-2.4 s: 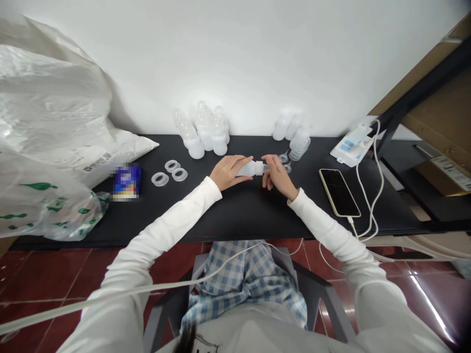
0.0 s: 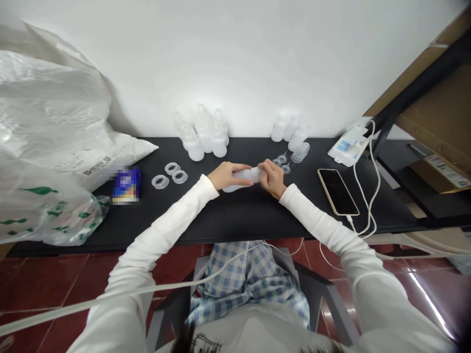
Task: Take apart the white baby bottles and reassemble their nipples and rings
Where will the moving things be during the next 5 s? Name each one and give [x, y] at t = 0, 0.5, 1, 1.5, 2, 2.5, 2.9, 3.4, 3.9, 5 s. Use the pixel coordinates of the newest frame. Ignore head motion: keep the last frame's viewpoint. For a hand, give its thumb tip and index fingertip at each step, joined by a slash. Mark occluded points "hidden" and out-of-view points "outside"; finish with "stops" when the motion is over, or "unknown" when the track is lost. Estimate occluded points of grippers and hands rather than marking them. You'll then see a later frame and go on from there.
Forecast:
white baby bottle: [241, 177] [239, 170] [207, 154] stops
clear bottle cap: [258, 174] [256, 164] [202, 137] [203, 133] stops
white screw ring: [180, 176] [180, 176] [180, 176] [212, 177] [243, 178] [250, 161] stops
clear silicone nipple: [286, 169] [286, 169] [286, 169] [284, 168] [283, 166] [253, 161] [252, 161] stops
left hand: [254, 184]/[253, 170] [245, 177]/[238, 161] [214, 158]/[195, 151] [205, 172]/[194, 164] [244, 179]/[247, 172] [249, 152]/[246, 157] [252, 157]/[248, 156] [253, 158]/[247, 160] [253, 159]/[247, 161] [250, 165]/[244, 160]
right hand: [258, 168]/[254, 171] [264, 158]/[258, 163] [271, 173]/[272, 174] [283, 171]/[281, 168] [280, 168]/[278, 165] [254, 160]/[254, 159] [248, 157]/[254, 155] [249, 159]/[255, 161] stops

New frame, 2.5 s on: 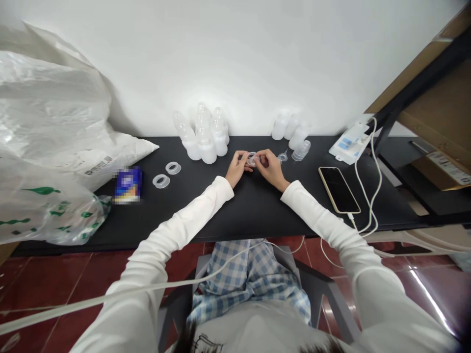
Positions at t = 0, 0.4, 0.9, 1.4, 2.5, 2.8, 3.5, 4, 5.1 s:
white screw ring: [251, 160] [251, 158] [249, 161] [249, 161] [250, 160] [250, 158] [261, 156] hidden [256, 167]
clear silicone nipple: [255, 160] [253, 159] [250, 162] [251, 162] [251, 161] [250, 159] [264, 155] hidden hidden
white baby bottle: [280, 126] [280, 126] [280, 126] [280, 126] [280, 126] [280, 126] [280, 126] [281, 125] [240, 172]
left hand: [250, 151]/[247, 155] [253, 155]/[249, 155] [254, 157]/[248, 158] [254, 158]/[248, 160] [251, 164]/[245, 159] [252, 160]/[245, 159] [258, 158]/[253, 149] [287, 130]/[277, 122] [244, 161]/[244, 171]
right hand: [255, 159]/[255, 157] [249, 156]/[255, 154] [250, 157]/[256, 160] [249, 159]/[256, 161] [249, 159]/[256, 159] [250, 159]/[257, 157] [263, 152]/[267, 153] [300, 134]/[302, 132] [262, 173]/[258, 178]

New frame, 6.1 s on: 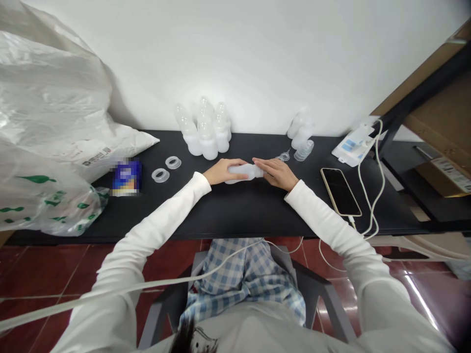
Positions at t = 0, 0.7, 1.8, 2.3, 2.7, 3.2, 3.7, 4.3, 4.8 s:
white screw ring: [259, 171] [258, 173] [257, 167] [261, 165] [257, 160] [252, 157] [252, 157] [264, 171] [255, 170]
clear silicone nipple: [266, 171] [265, 173] hidden hidden [266, 158] [261, 154] [260, 154] hidden hidden
white baby bottle: [242, 173] [240, 175] [238, 172] [246, 164] [243, 161] [239, 162] [238, 162] [245, 179] [242, 175]
clear bottle cap: [306, 148] [306, 148] [306, 148] [306, 148] [306, 148] [307, 148] [312, 143] [272, 169] [262, 167]
left hand: [249, 177]/[250, 168] [249, 179]/[251, 167] [248, 169]/[247, 168] [246, 166]/[253, 164] [245, 167]/[246, 155] [245, 167]/[240, 151] [243, 166]/[240, 151] [253, 166]/[257, 182] [250, 184]/[247, 165]
right hand: [261, 173]/[251, 165] [255, 179]/[252, 163] [258, 173]/[253, 164] [263, 150]/[264, 172] [281, 145]/[276, 147] [302, 143]/[305, 139] [305, 138]/[306, 135] [277, 161]/[267, 161] [265, 156]/[261, 165]

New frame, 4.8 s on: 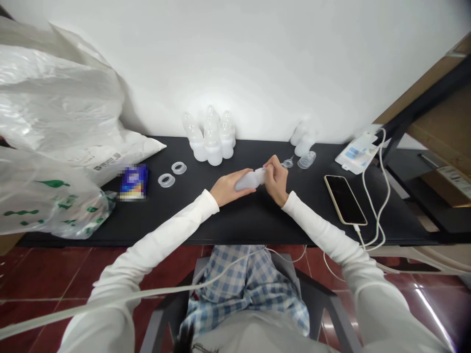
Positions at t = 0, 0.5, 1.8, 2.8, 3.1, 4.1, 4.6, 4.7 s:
white screw ring: [260, 176] [157, 134] [177, 137] stops
white screw ring: [179, 168] [179, 168] [257, 167] stops
clear silicone nipple: hidden hidden [269, 171] [258, 167] stops
white baby bottle: [247, 181] [173, 149] [183, 147] stops
clear bottle cap: [266, 174] [149, 123] [171, 127] stops
left hand: [255, 190]/[252, 171] [179, 147]/[159, 142] [255, 167]/[257, 162] [259, 166]/[253, 163] [258, 168]/[253, 165] stops
right hand: [270, 163]/[265, 171] [278, 166]/[280, 169] [270, 169]/[268, 166] [257, 166]/[259, 166] [257, 167]/[260, 168] [256, 166]/[256, 164] stops

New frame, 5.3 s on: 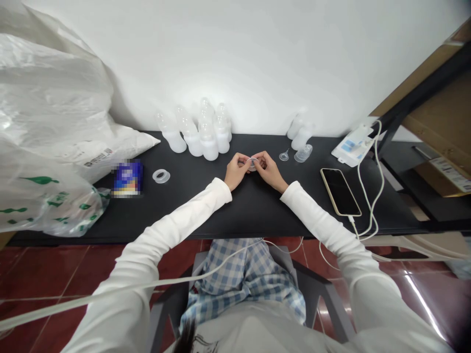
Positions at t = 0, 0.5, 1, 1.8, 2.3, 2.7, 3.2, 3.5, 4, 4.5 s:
white screw ring: [252, 163] [268, 151] [269, 151] [269, 150] [259, 162] [262, 163] [258, 167] [259, 165] [260, 161] [262, 168]
clear silicone nipple: [252, 164] [272, 151] [273, 151] [276, 150] [266, 162] [268, 162] [264, 168] [265, 165] [267, 161] [270, 169]
white baby bottle: [294, 127] [294, 127] [299, 124] [254, 149] [245, 161] [245, 166] [240, 167] [241, 166] [243, 162] [246, 168]
left hand: [254, 159]/[248, 160] [261, 153]/[259, 145] [296, 125]/[307, 113] [258, 158]/[254, 140] [237, 165]/[251, 151] [249, 170]/[244, 161] [239, 152]/[239, 167] [243, 152]/[242, 160] [248, 166]/[246, 156] [248, 175]/[251, 158]
right hand: [252, 160]/[254, 159] [272, 147]/[274, 149] [319, 132]/[316, 131] [273, 148]/[274, 147] [262, 166]/[264, 161] [269, 164]/[266, 171] [267, 168]/[261, 174] [262, 170]/[261, 165] [261, 170]/[260, 154] [261, 176]/[262, 164]

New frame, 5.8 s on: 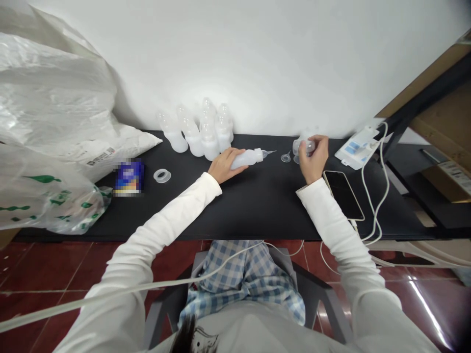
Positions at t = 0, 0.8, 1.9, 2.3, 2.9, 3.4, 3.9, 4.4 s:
white screw ring: [258, 155] [263, 173] [250, 123] [245, 122] stops
white screw ring: [162, 176] [162, 176] [162, 176] [162, 176] [162, 176] [213, 164] [256, 153] [264, 157]
clear silicone nipple: [286, 158] [286, 158] [285, 156] [285, 155] [281, 155] [271, 159] [265, 158] [264, 158]
white baby bottle: [244, 159] [244, 175] [249, 134] [244, 133] stops
clear bottle cap: [309, 147] [272, 172] [251, 116] [243, 111] stops
left hand: [246, 166]/[244, 151] [251, 162]/[251, 176] [254, 137]/[246, 133] [257, 151]/[243, 138] [236, 169]/[237, 159] [217, 182]/[224, 171] [255, 152]/[252, 148] [263, 155]/[258, 154]
right hand: [302, 142]/[305, 139] [274, 167]/[267, 167] [279, 160]/[279, 157] [284, 159]/[279, 156] [283, 153]/[277, 149] [273, 159]/[269, 156] [267, 157]/[269, 153] [262, 154]/[268, 150]

